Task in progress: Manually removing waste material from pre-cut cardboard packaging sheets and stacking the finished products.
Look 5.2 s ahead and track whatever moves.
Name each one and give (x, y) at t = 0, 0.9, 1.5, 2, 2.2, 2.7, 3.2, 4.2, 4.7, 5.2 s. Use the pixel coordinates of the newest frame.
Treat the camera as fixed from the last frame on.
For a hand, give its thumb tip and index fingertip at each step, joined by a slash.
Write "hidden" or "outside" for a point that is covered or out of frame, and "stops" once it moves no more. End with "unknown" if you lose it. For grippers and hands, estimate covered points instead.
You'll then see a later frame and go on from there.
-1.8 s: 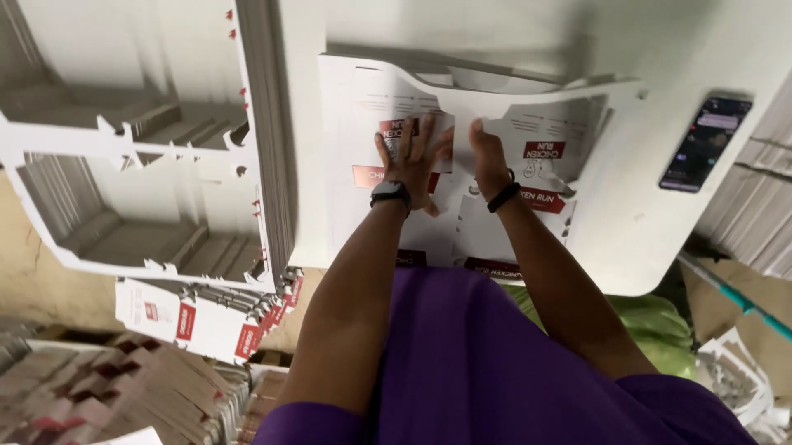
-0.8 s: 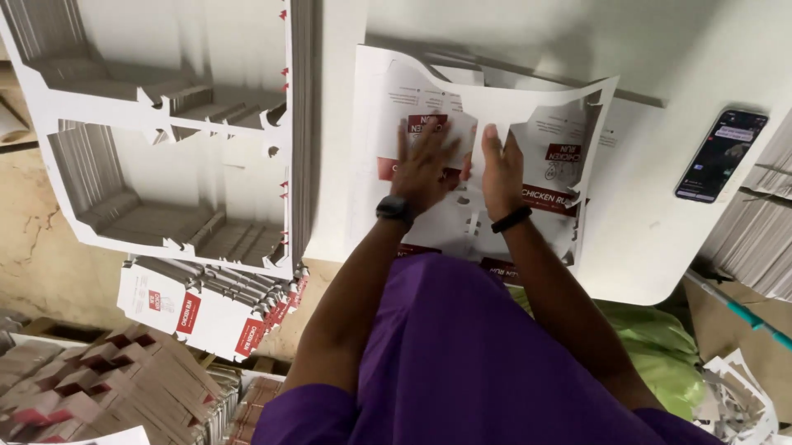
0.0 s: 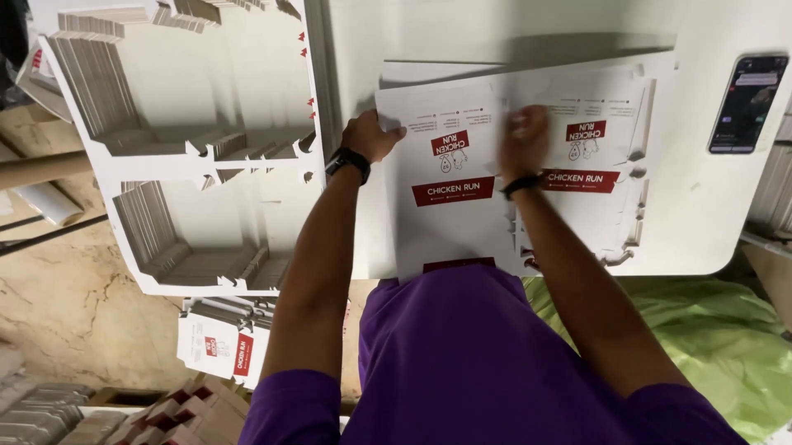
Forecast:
white die-cut cardboard waste frames: (514, 179) (513, 168) (514, 174) (510, 169) (507, 164) (512, 159) (500, 167) (516, 180) (509, 184) (515, 179)
left hand: (405, 132)/(379, 117) (395, 103)/(383, 136) (394, 124)/(405, 136) (383, 128)/(407, 160) (381, 130)/(400, 170) (395, 140)/(400, 184) (386, 197)/(401, 234) (393, 160)/(408, 181) (407, 285)/(407, 291) (437, 269)/(428, 271)
right hand: (505, 124)/(511, 125) (407, 123)/(415, 146) (408, 188)/(425, 209) (402, 188)/(422, 210) (405, 189)/(420, 209) (404, 184)/(423, 203) (405, 178)/(419, 190) (416, 242)/(422, 251) (394, 247)/(420, 256) (424, 253)/(435, 255)

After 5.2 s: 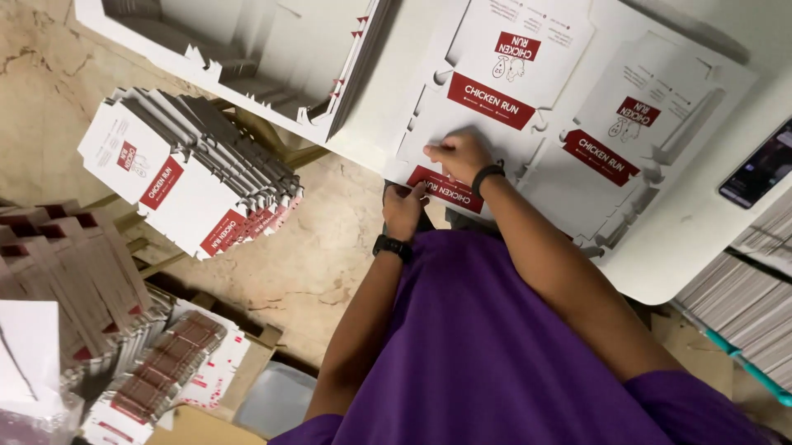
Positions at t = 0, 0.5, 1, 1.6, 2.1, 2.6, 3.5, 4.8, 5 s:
left hand: (425, 184)/(412, 186) (432, 182)/(423, 189) (432, 192)/(426, 194) (418, 176)/(406, 187) (408, 187)/(400, 190) (410, 184)/(412, 188) (411, 174)/(390, 176) (417, 166)/(405, 172) (423, 172)/(403, 174)
right hand: (428, 152)/(435, 163) (449, 190)/(465, 200) (450, 196)/(464, 201) (402, 174)/(430, 192) (399, 171)/(422, 185) (400, 162)/(424, 181) (407, 175)/(432, 192) (414, 169)/(435, 191) (417, 189)/(445, 191)

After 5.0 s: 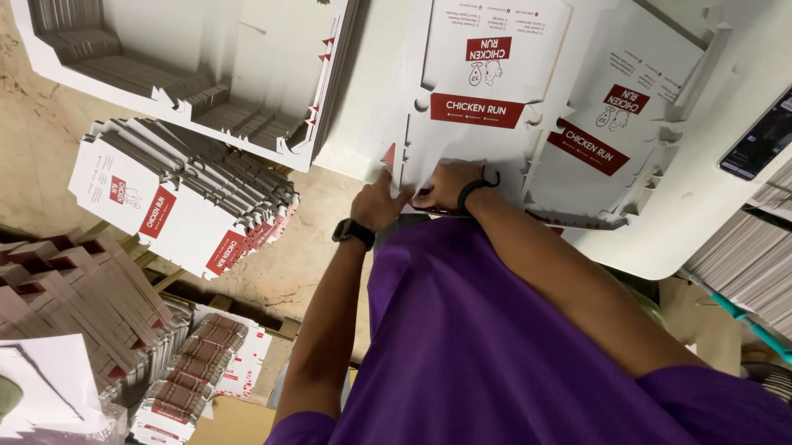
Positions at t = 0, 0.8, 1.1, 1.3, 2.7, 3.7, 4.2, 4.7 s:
left hand: (415, 183)/(395, 184) (416, 193)/(396, 219) (414, 216)/(412, 202) (427, 212)/(410, 219) (478, 190)/(506, 185) (465, 207)/(533, 177) (471, 182)/(536, 176) (500, 204)/(546, 133)
right hand: (410, 203)/(439, 198) (414, 192)/(433, 193) (420, 198)/(436, 196) (418, 197)/(434, 195) (463, 198)/(445, 198) (476, 224)/(461, 224) (508, 218)/(491, 217) (547, 210)/(508, 214)

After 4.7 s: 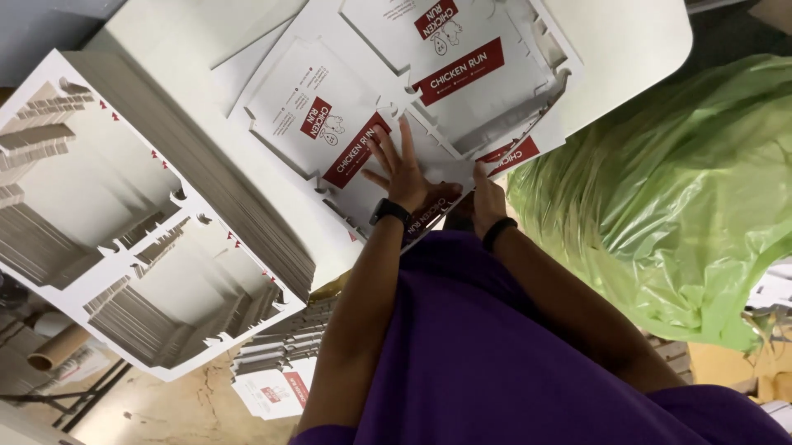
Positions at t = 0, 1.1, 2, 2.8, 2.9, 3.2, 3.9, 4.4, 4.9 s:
left hand: (441, 184)/(400, 115) (438, 185)/(406, 117) (453, 181)/(404, 121) (443, 184)/(408, 121) (424, 182)/(395, 129) (350, 195)/(311, 156) (344, 186)/(318, 155) (334, 195)/(318, 167) (336, 200)/(322, 170)
right hand: (465, 156)/(462, 179) (465, 157)/(469, 199) (459, 174)/(471, 185) (474, 163)/(485, 189) (472, 158)/(484, 196) (476, 150)/(480, 188) (489, 168)/(493, 191) (546, 177)/(547, 190) (557, 204)/(554, 189)

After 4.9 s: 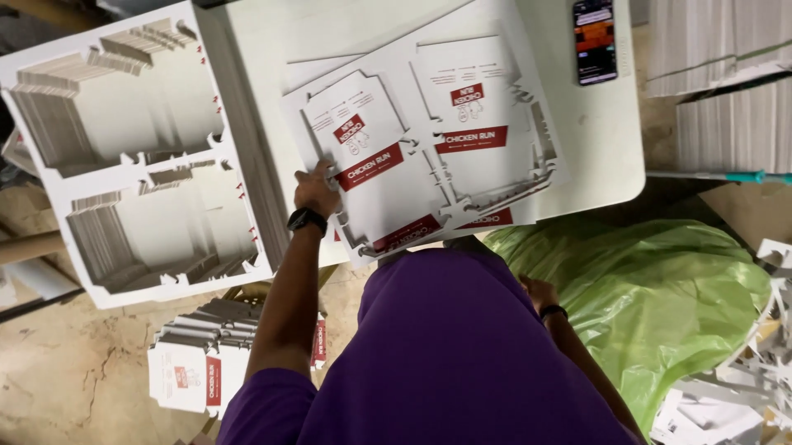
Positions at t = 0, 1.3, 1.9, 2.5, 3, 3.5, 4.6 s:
right hand: (516, 285)/(517, 273) (540, 103)/(532, 81) (544, 96)/(538, 67) (535, 106)/(524, 84) (535, 106)/(523, 80) (540, 98)/(524, 70) (530, 102)/(519, 79)

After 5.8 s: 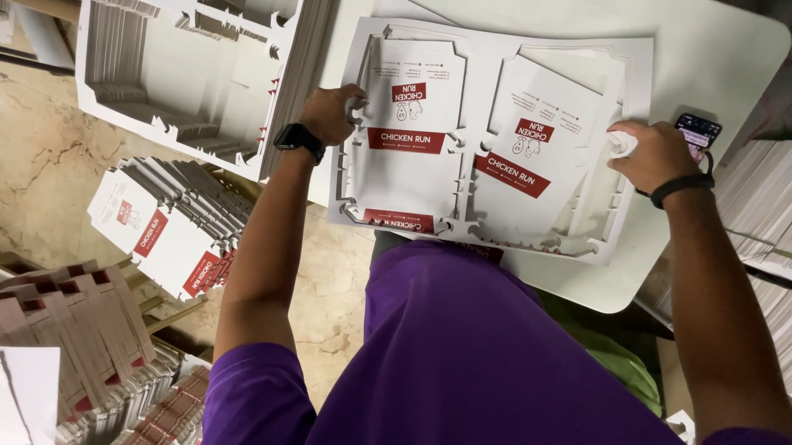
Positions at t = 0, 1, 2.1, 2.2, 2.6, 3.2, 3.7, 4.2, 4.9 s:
white die-cut cardboard waste frames: (473, 141) (496, 112) outside outside outside outside outside outside outside
left hand: (349, 120)/(364, 98) (275, 105)/(298, 84) (37, 146)/(21, 103) (37, 128)/(16, 92) (41, 110)/(25, 76) (87, 119)/(72, 84) (164, 124)/(141, 105) (123, 115)/(90, 88) (124, 113)/(92, 84)
right hand: (613, 163)/(612, 131) (717, 164)/(728, 110) outside outside outside outside outside outside outside

